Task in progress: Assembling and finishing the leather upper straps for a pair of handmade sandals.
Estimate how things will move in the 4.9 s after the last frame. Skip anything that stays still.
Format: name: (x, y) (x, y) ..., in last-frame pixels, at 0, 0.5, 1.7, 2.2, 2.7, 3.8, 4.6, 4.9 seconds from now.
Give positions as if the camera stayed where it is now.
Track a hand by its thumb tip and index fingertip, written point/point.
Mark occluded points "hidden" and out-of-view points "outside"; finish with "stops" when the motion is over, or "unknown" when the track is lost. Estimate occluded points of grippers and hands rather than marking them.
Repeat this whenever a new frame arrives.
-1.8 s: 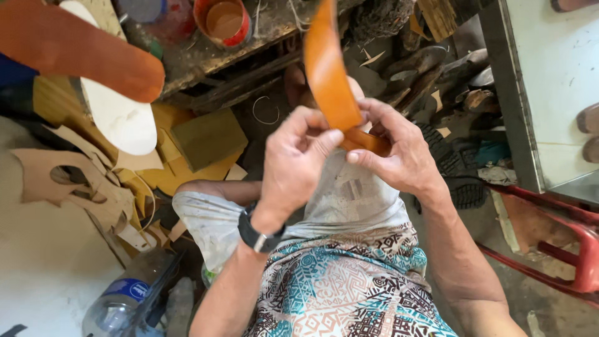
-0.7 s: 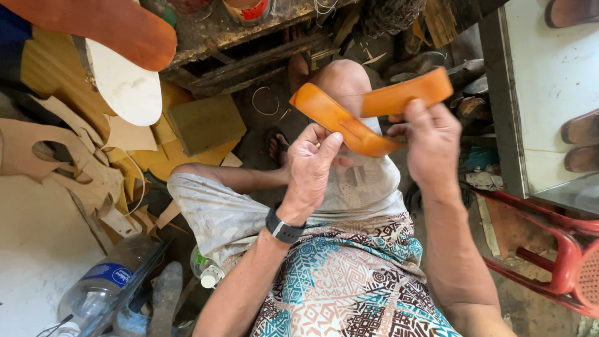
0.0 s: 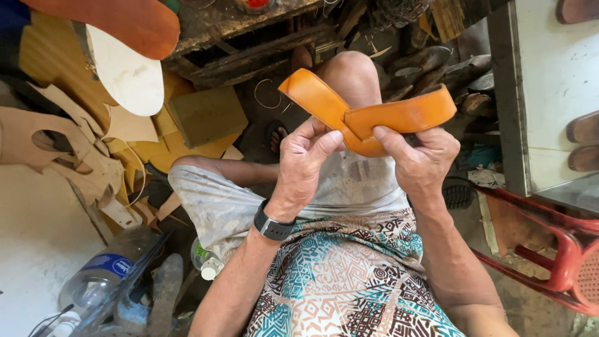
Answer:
orange leather strap with slit: (339, 117) (342, 128) (338, 136) (338, 136) (336, 137) (336, 140) (343, 143) (345, 137)
plain orange leather strap: (402, 115) (409, 121) (357, 146) (366, 143) (357, 142) (364, 139) (381, 166) (373, 153)
left hand: (343, 132)/(343, 130) (341, 137)/(339, 138) (337, 149)/(337, 145) (335, 148)/(334, 136) (336, 150)/(336, 137) (332, 151)/(330, 140) (334, 152)/(328, 147) (333, 157)/(321, 154)
right hand: (384, 135)/(394, 124) (377, 137)/(384, 131) (353, 152)/(352, 138) (361, 150)/(351, 132) (351, 153)/(346, 133) (346, 144)/(346, 132) (346, 133)/(359, 138) (350, 125)/(363, 133)

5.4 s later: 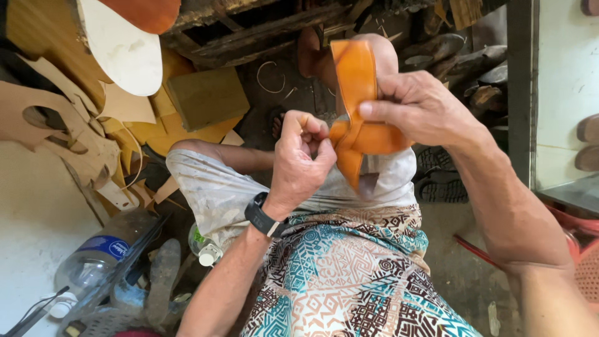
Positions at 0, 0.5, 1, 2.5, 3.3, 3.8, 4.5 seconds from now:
orange leather strap with slit: (356, 124) (366, 120) (385, 120) (363, 143) (358, 117) (354, 140) (360, 137)
plain orange leather strap: (382, 139) (387, 133) (363, 139) (387, 149) (342, 113) (369, 125) (365, 123)
left hand: (328, 140)/(317, 130) (328, 134)/(320, 123) (301, 151)/(291, 141) (363, 163)/(371, 159) (328, 133)/(341, 123) (337, 161)/(348, 149) (337, 153)/(338, 132)
right hand: (363, 110)/(373, 117) (365, 104)/(381, 113) (389, 101)/(398, 112) (357, 127)/(378, 125) (402, 149)/(391, 140) (399, 162)/(394, 146) (403, 155)/(402, 135)

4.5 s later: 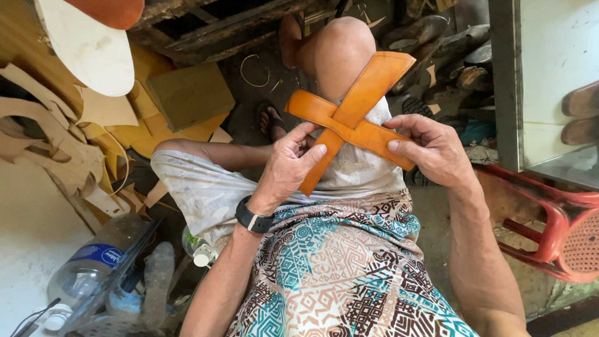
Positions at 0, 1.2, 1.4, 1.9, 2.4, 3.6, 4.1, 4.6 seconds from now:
orange leather strap with slit: (346, 129) (351, 128) (350, 128) (361, 103) (114, 44) outside stops
plain orange leather strap: (350, 114) (358, 119) (358, 118) (363, 114) (125, 27) outside (52, 8) (52, 8)
left hand: (323, 147)/(323, 125) (326, 148)/(303, 114) (326, 148)/(296, 110) (336, 143)/(314, 91) (134, 112)/(10, 59) (82, 29)/outside (176, 118)/(178, 99) (249, 76)/(258, 40)
right hand: (391, 145)/(389, 125) (402, 142)/(402, 126) (401, 143)/(402, 127) (389, 116)/(379, 95) (148, 65)/outside (226, 41)/(227, 36) outside unknown

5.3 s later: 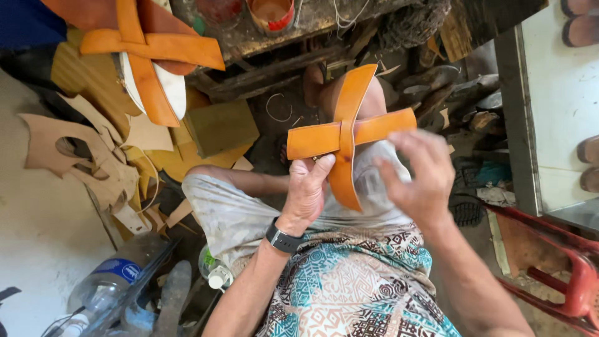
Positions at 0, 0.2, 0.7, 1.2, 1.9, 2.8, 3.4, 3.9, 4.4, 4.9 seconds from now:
orange leather strap with slit: (346, 133) (345, 137) (340, 144) (346, 146) (334, 144) (336, 146) (341, 171) (330, 187) (290, 153) (300, 189)
plain orange leather strap: (360, 132) (332, 145) (325, 147) (327, 143) (365, 155) (323, 150) (356, 165) (354, 187) (379, 154) (353, 151)
left hand: (335, 153)/(331, 135) (336, 162)/(333, 144) (322, 165)/(328, 161) (331, 165)/(331, 147) (318, 163)/(322, 153) (323, 168)/(320, 148) (327, 185)/(332, 166) (333, 171)/(341, 163) (278, 140)/(286, 131) (295, 199)/(306, 187)
right hand: (371, 157)/(387, 139) (351, 149)/(361, 119) (340, 157)/(350, 137) (346, 148)/(359, 150) (360, 163)/(371, 147) (337, 157)/(347, 147) (358, 162)/(363, 159) (346, 192)/(349, 188) (380, 164)/(384, 153) (347, 160)/(352, 138)

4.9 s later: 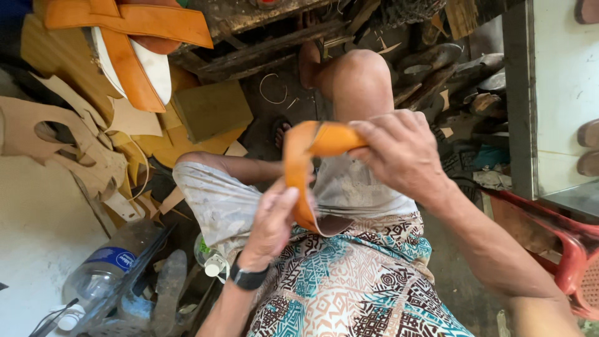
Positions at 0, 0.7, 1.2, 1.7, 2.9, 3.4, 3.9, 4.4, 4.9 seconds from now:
orange leather strap with slit: (298, 178) (241, 162) (245, 162) (247, 153) (273, 169) (274, 166) (274, 146) (270, 143) (257, 141)
plain orange leather strap: (354, 138) (371, 139) stops
yellow sponge piece: hidden hidden hidden hidden (332, 55) (344, 47) (287, 157) (293, 184) (301, 209)
left hand: (293, 190)/(303, 175) (241, 176)/(240, 156) (239, 178)/(240, 165) (235, 156)/(242, 143) (266, 169)/(284, 160) (268, 166)/(284, 156) (263, 146)/(270, 134) (258, 140)/(266, 129) (244, 132)/(250, 122)
right hand: (348, 148)/(354, 124) outside unknown

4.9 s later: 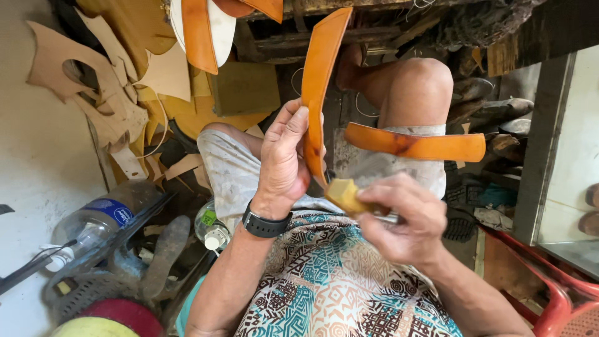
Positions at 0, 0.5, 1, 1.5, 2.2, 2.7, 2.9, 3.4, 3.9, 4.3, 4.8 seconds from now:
orange leather strap with slit: (313, 122) (306, 116) (284, 110) (281, 112) (300, 121) (314, 152) (337, 203) (353, 172) (322, 162) (325, 167) (328, 170)
yellow sponge piece: (346, 195) (358, 200) (366, 198) (384, 190) (336, 160) (369, 182) (391, 210) (411, 134) (342, 166) (370, 143) (400, 123)
left hand: (303, 109)/(309, 102) (294, 106)/(298, 98) (274, 94)/(280, 87) (271, 94)/(279, 87) (285, 127)/(282, 113) (284, 150)/(296, 134) (294, 171)/(335, 168) (348, 181)/(364, 176) (322, 139)/(336, 153) (328, 143)/(342, 159) (331, 148)/(344, 163)
right hand: (355, 201)/(360, 193) (366, 211)/(370, 201) (375, 206)/(380, 200) (396, 202)/(402, 184) (351, 169)/(350, 145) (382, 189)/(377, 174) (409, 205)/(390, 197) (439, 152)/(433, 120) (367, 172)/(357, 167) (397, 143)/(389, 148) (417, 118)/(419, 122)

